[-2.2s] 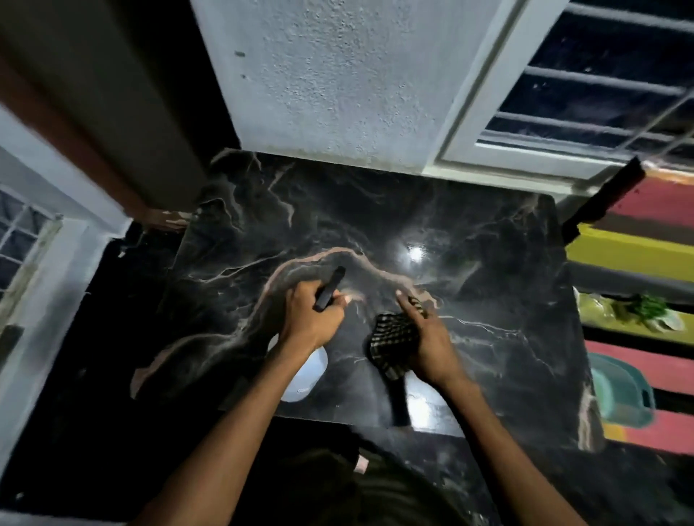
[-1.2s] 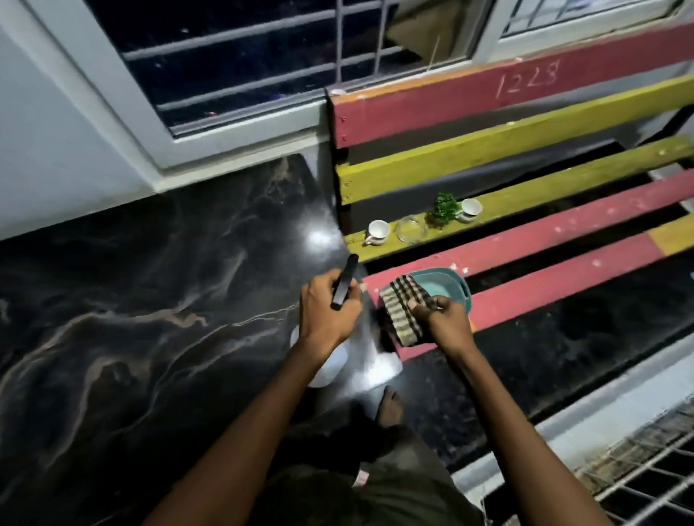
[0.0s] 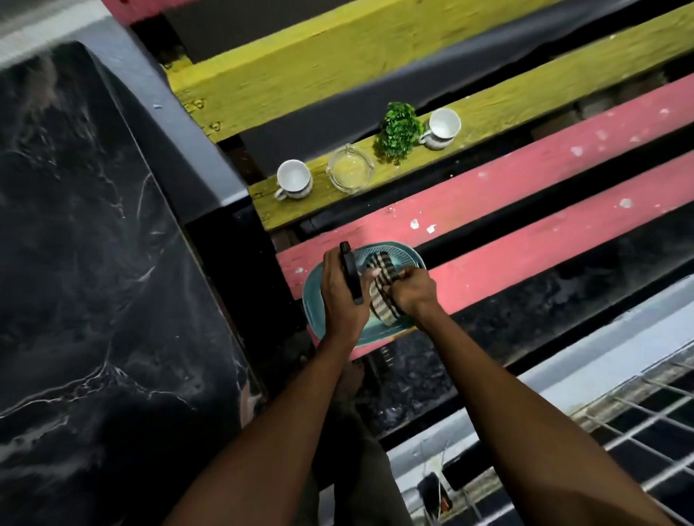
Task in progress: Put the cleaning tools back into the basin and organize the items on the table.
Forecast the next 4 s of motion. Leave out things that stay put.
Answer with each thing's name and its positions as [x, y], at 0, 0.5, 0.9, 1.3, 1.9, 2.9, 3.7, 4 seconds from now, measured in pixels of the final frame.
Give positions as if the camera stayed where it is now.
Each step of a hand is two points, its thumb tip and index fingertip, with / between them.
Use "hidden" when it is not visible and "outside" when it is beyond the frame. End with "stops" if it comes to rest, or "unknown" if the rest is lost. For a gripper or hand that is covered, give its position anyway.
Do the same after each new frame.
checkered rag: [384, 289] [379, 277] [376, 272] [379, 273] [388, 284] stops
small green potted plant: [398, 132] [398, 132] [398, 132] [398, 132] [398, 132] [393, 129] [392, 108] [362, 115]
left hand: [372, 265]/[353, 256] [363, 282]/[335, 262] [353, 296]/[321, 263] [336, 319]/[318, 270] [295, 287]/[298, 253] [384, 166]/[368, 132] [402, 141]/[381, 120] [379, 146]/[364, 122]
right hand: [393, 284]/[391, 284] [382, 287]/[388, 280] [374, 292]/[390, 265] [369, 297]/[390, 264] [396, 278]/[388, 263] [400, 153]/[396, 93] [395, 110]/[402, 84] [375, 93]/[387, 72]

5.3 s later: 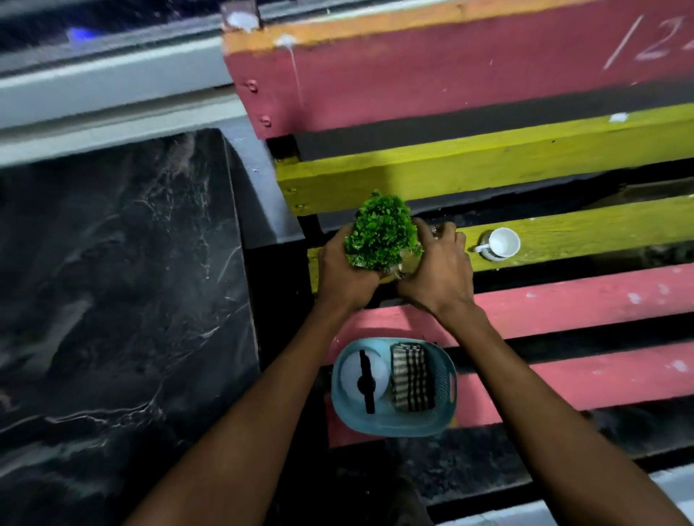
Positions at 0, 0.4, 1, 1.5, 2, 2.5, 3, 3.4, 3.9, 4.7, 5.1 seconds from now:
small green potted plant: [381, 233] [193, 241] outside outside outside outside outside stops
clear glass ashtray: [423, 247] [241, 265] [85, 255] [92, 242] [103, 242] stops
left hand: [402, 263]/[380, 225] [215, 293]/[183, 242] outside outside outside outside outside outside [104, 482]/[114, 484] [390, 309]/[388, 290] [364, 283]/[344, 245]
right hand: [393, 280]/[416, 222] [226, 317]/[251, 210] [68, 286]/[93, 222] [78, 280]/[97, 204] outside outside outside outside [86, 518]/[97, 480] [443, 303]/[440, 285] [481, 262]/[505, 221]

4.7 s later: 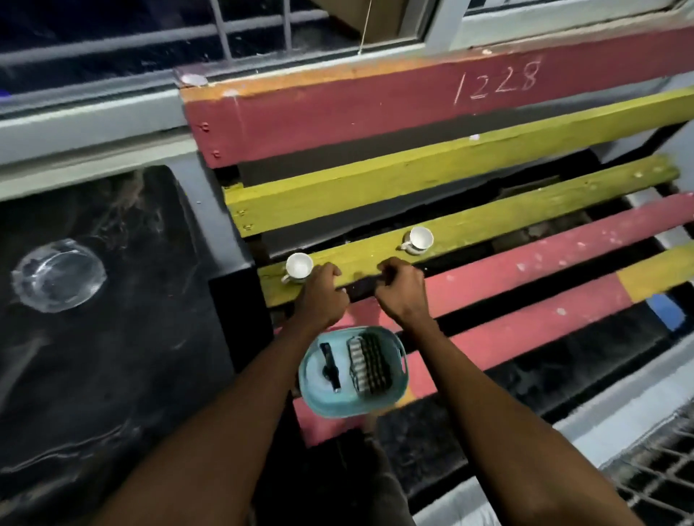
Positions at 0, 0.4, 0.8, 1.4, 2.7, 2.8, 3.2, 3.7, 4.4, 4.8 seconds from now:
white teacup: [298, 267] [304, 263] [303, 265] [286, 280] outside outside outside outside outside outside
white teacup: [419, 240] [415, 238] [410, 241] [332, 269] outside outside outside outside outside outside
left hand: [342, 295]/[338, 283] [315, 287]/[292, 258] [313, 275]/[292, 256] [309, 288]/[271, 272] outside outside outside outside outside outside
right hand: [382, 283]/[377, 271] [407, 255]/[418, 221] [404, 251]/[409, 231] [327, 288]/[326, 256] outside outside outside outside outside outside

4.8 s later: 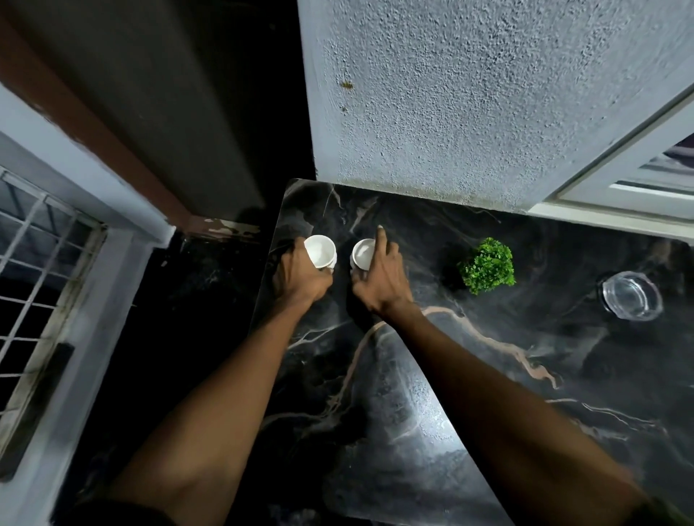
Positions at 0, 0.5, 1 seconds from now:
left hand: [333, 270]/[306, 244] [379, 382]/[369, 352] [446, 427]/[416, 377]
right hand: [354, 273]/[381, 233] [431, 375]/[447, 335] [520, 447]/[530, 392]

